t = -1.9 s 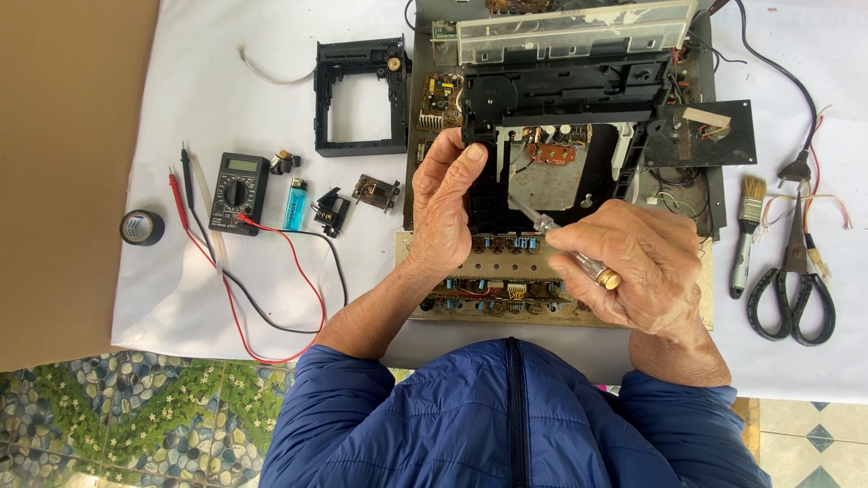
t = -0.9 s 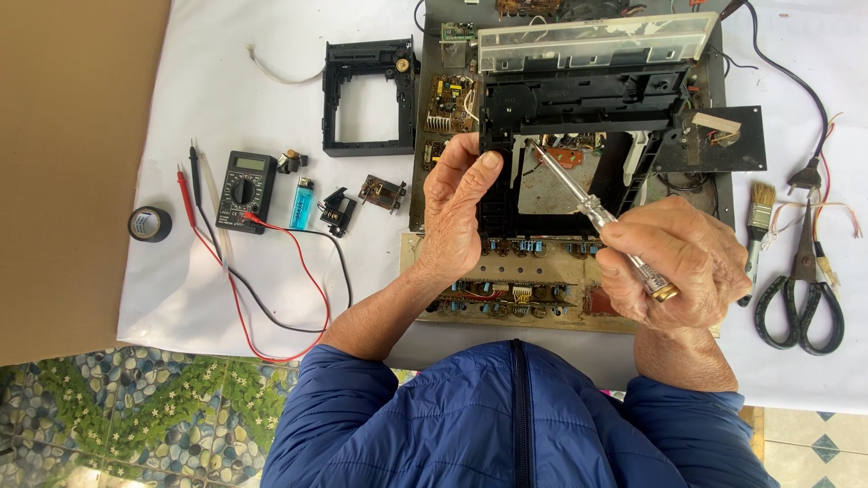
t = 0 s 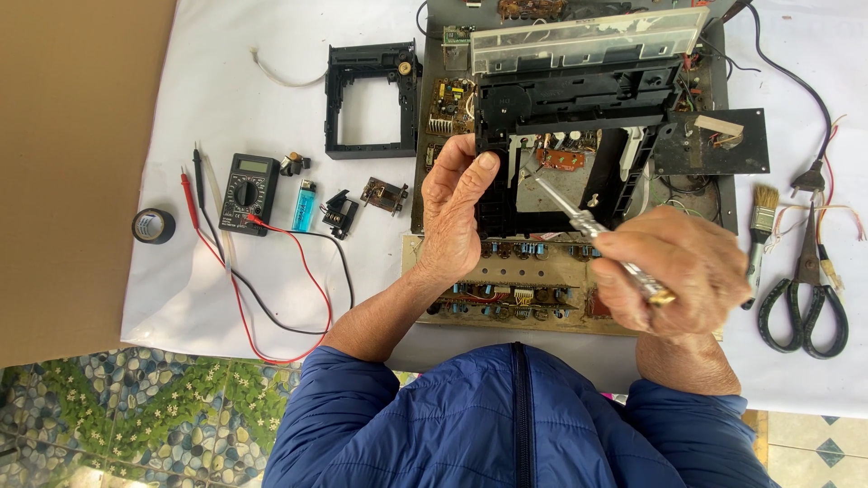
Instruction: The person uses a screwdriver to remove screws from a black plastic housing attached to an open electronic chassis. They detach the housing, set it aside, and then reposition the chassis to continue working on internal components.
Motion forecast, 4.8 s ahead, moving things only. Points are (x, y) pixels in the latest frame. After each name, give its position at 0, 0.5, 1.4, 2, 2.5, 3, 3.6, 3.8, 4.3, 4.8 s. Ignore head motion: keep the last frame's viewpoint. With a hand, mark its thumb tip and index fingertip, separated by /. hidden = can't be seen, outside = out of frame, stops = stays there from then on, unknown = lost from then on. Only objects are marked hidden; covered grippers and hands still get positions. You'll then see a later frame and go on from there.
black plastic housing with clear flap: (576, 110) (566, 102) (552, 89) (501, 64) (499, 61) (510, 68) (507, 65) (503, 64) (531, 78) (555, 92)
clear-handled screwdriver: (591, 229) (637, 200) (658, 194) (619, 212) (618, 211) (622, 206) (630, 215) (622, 212) (674, 213) (653, 193)
left hand: (489, 159)/(491, 151) (482, 157)/(482, 154) (471, 152)/(467, 144) (429, 138)/(428, 130) (425, 137)/(428, 135) (435, 140)/(435, 131) (429, 139)/(429, 136) (430, 138)/(428, 133) (454, 146)/(454, 135) (473, 155)/(471, 148)
right hand: (614, 259)/(625, 245) (639, 230)/(657, 211) (663, 221)/(683, 201) (618, 206)/(622, 208) (621, 214)/(633, 203) (622, 216)/(636, 199) (631, 226)/(645, 204) (622, 221)/(635, 202) (682, 240)/(708, 222) (654, 220)/(676, 204)

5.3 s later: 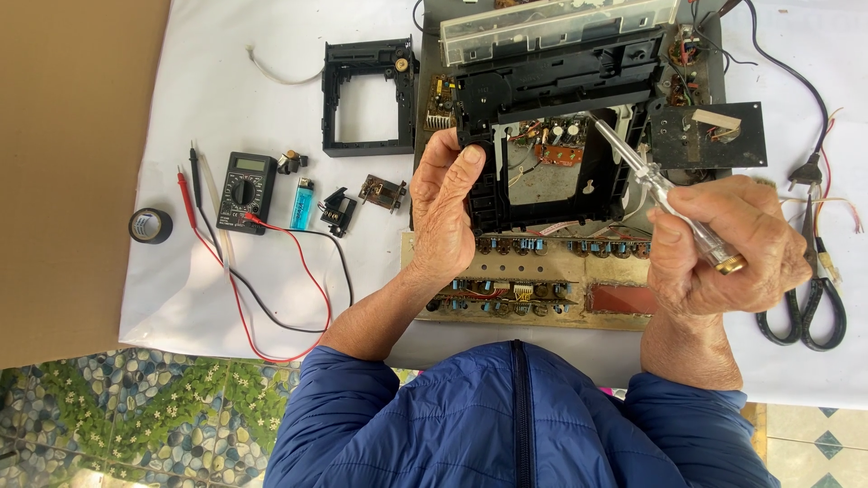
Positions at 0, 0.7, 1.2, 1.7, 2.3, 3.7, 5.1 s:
black plastic housing with clear flap: (557, 92) (548, 87) (497, 60) (483, 54) (491, 58) (487, 61) (486, 66)
clear-handled screwdriver: (659, 190) (665, 184) (641, 201) (627, 209) (627, 217) (614, 218) (606, 209)
left hand: (473, 154)/(472, 144) (466, 151)/(465, 138) (424, 136)/(423, 133) (412, 136)/(411, 123) (420, 141)/(416, 122) stops
right hand: (670, 214)/(699, 203) (673, 211)/(698, 193) (651, 198)/(657, 193) (628, 219)/(638, 201) (636, 237)/(650, 216) (618, 234)/(633, 219) (614, 218)/(627, 207)

